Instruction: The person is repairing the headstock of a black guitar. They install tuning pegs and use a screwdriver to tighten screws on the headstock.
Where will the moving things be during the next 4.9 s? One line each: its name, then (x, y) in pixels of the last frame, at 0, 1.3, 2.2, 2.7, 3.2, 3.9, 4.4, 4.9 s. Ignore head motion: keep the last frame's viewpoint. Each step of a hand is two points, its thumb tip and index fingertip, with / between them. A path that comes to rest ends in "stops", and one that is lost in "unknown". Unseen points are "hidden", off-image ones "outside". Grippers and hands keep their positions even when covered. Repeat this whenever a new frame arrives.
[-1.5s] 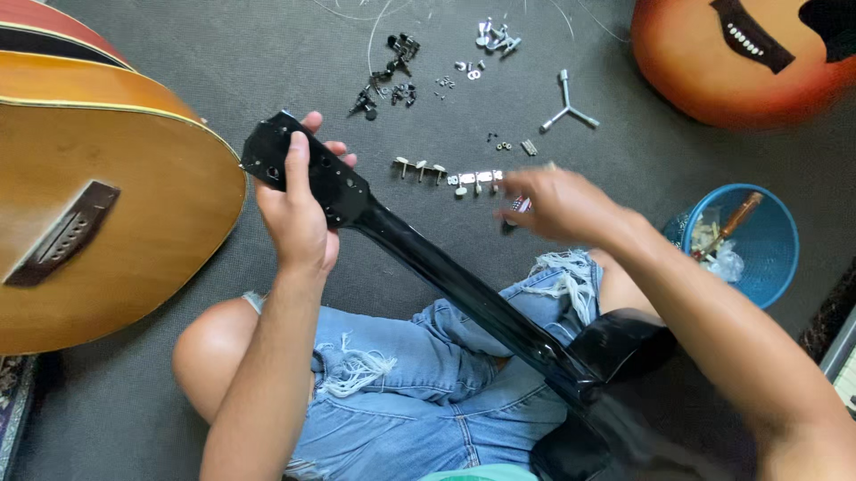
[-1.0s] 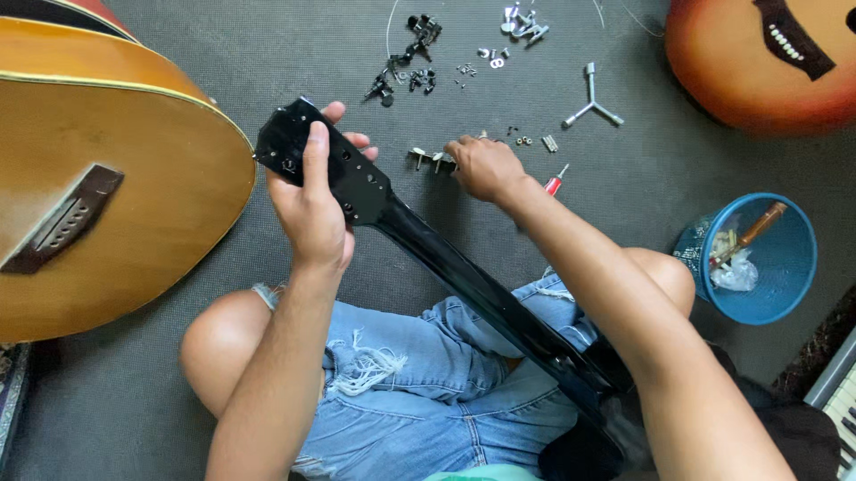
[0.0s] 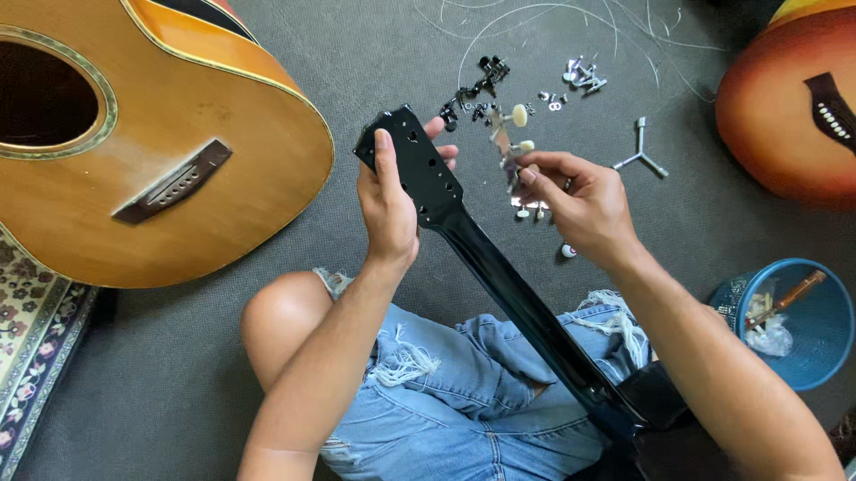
metal tuning peg strip with three white knobs: (508, 154) (471, 180) (440, 174) (448, 167) (447, 165) (444, 161) stops
left hand: (383, 134)/(412, 123) (386, 136)/(422, 116) (433, 157)/(417, 115) (438, 159)/(416, 119) (381, 155)/(414, 116) (378, 142)/(421, 123) (377, 153)/(422, 118) (371, 151)/(420, 118)
right hand: (524, 173)/(520, 160) (490, 160)/(493, 144) (466, 149)/(461, 109) (464, 170)/(463, 156) (467, 166)/(463, 151) (463, 163)/(458, 151) (460, 167)/(458, 154) (465, 160)/(461, 145)

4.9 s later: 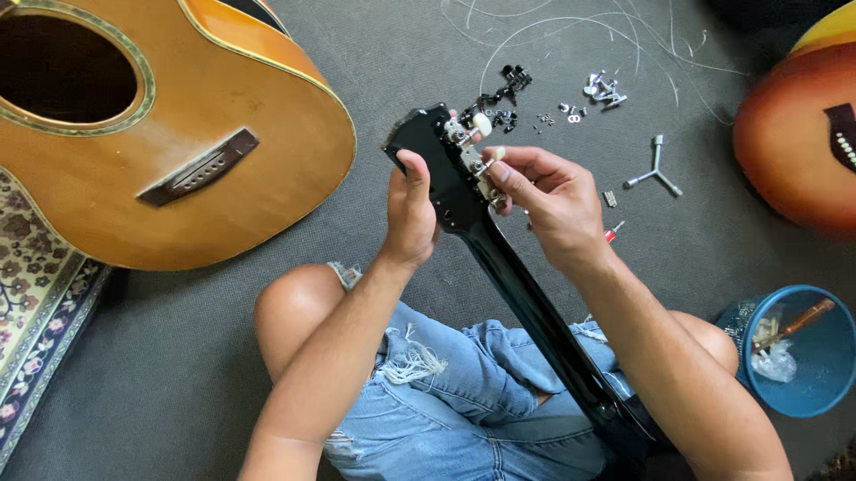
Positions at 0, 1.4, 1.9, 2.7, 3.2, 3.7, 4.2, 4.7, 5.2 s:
black guitar: (542, 321) (546, 325) (546, 329) (557, 331) (552, 335) (550, 333) (546, 335) (544, 338) (536, 335)
metal tuning peg strip with three white knobs: (473, 162) (462, 168) (465, 167) (527, 144) (543, 184) (514, 191) (493, 199) (490, 197) (454, 210)
left hand: (404, 150)/(452, 120) (455, 156)/(447, 116) (454, 154)/(447, 115) (408, 160)/(450, 114) (415, 166)/(450, 119) (380, 151)/(453, 115) (425, 153)/(453, 118) (417, 168)/(449, 118) (371, 152)/(452, 127)
right hand: (493, 165)/(491, 150) (477, 172)/(481, 149) (481, 171)/(482, 153) (555, 154)/(546, 135) (581, 158)/(552, 149) (548, 181)/(537, 143) (527, 212)/(521, 130) (484, 191)/(506, 137) (426, 189)/(433, 148)

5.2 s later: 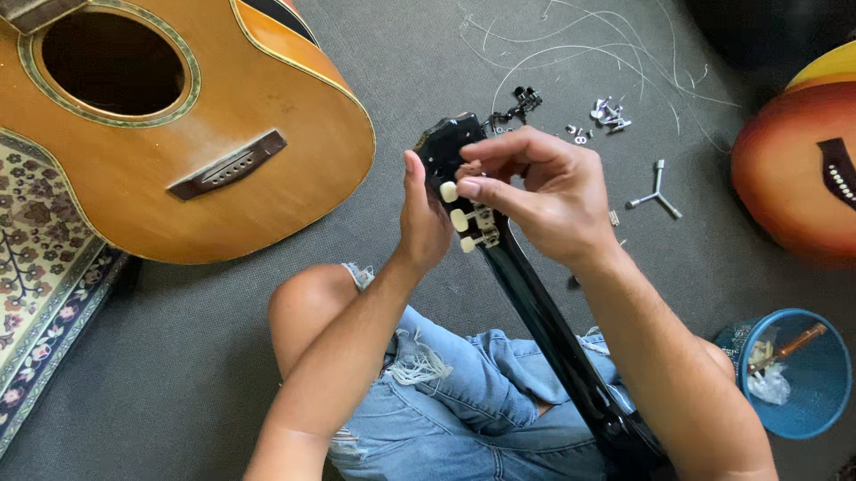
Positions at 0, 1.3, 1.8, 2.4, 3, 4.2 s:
black guitar: (551, 335) (556, 340) (560, 340) (571, 334) stops
metal tuning peg strip with three white knobs: (481, 211) (451, 187) (457, 184) stops
left hand: (403, 155)/(479, 137) (412, 153)/(477, 130) (467, 169)/(462, 122) (471, 177)/(462, 119) (478, 189)/(460, 122) (461, 174)/(464, 117)
right hand: (457, 190)/(466, 152) (467, 212)/(510, 132) (482, 213)/(513, 145) (490, 225)/(510, 152) (484, 214)/(510, 150) (483, 216)/(504, 155)

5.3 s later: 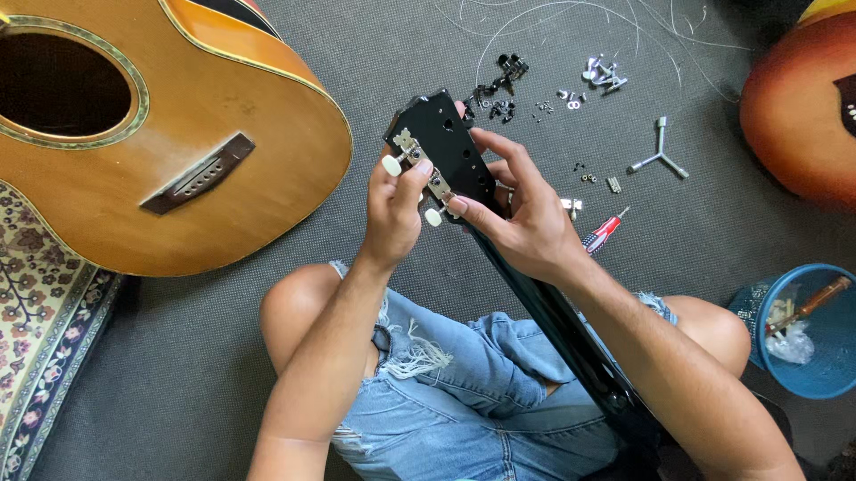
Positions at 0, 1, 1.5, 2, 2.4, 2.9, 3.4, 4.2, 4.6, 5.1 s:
left hand: (430, 161)/(444, 124) (439, 164)/(453, 119) (442, 165)/(454, 119) (447, 162)/(455, 117) (460, 165)/(458, 117) (460, 179)/(451, 118) (451, 182)/(446, 128) (451, 180)/(448, 126) (454, 181)/(451, 118) (453, 168)/(449, 114)

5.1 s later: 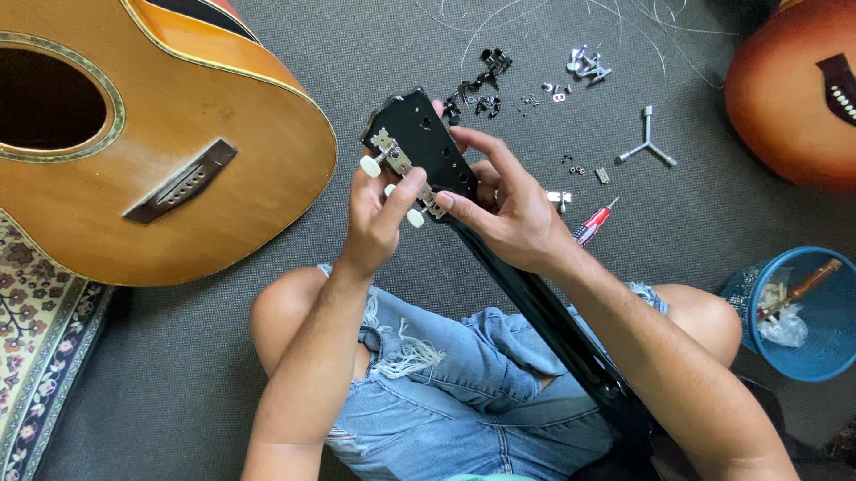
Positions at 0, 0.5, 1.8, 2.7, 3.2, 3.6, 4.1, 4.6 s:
black guitar: (543, 314) (543, 315) (543, 312) (547, 311) (545, 309) (550, 299) (567, 315) (569, 297)
metal tuning peg strip with three white knobs: (408, 172) (406, 175) (405, 175) (405, 174) (407, 172) (409, 171) (414, 167) (428, 162)
left hand: (429, 168)/(423, 114) (425, 167)/(421, 119) (379, 206)/(380, 179) (413, 157)/(420, 116) (416, 155)/(423, 117) (416, 153)/(431, 116) (423, 152)/(425, 116) (435, 145)/(437, 108)
right hand: (439, 204)/(452, 135) (436, 204)/(447, 141) (440, 210)/(445, 138) (443, 210)/(448, 138) (464, 202)/(468, 117) (587, 134)/(588, 88) (615, 173)/(615, 158) (583, 179)/(578, 161)

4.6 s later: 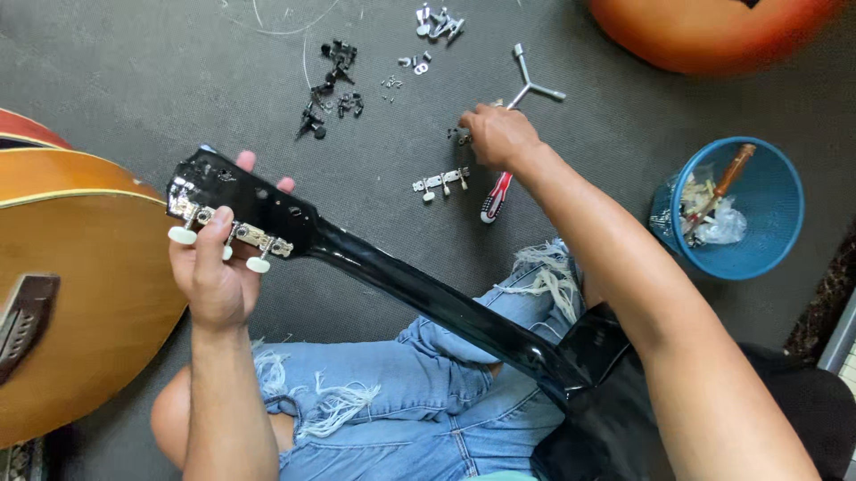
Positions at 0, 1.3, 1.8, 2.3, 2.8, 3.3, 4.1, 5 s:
black guitar: (452, 310) (381, 344) (393, 340) (419, 317) (380, 302) (351, 356) (351, 397) (376, 373)
metal tuning peg strip with three white knobs: (235, 230) (197, 246) (204, 240) (221, 232) (211, 222) (179, 247) (165, 282) (195, 261)
tiny screw: hidden hidden hidden hidden (389, 99) (303, 170) (251, 289) (250, 290)
left hand: (232, 210)/(220, 167) (187, 222)/(186, 178) (200, 218)/(198, 170) (220, 217)/(208, 168) (210, 207)/(201, 158) (176, 230)/(180, 188) (153, 260)/(165, 223) (245, 258)/(187, 203)
right hand: (475, 145)/(464, 127) (469, 168)/(447, 129) (473, 169)/(448, 129) (421, 95)/(417, 85) (388, 99)/(393, 98) (303, 169)/(303, 160) (263, 285)/(250, 280) (261, 287)/(247, 282)

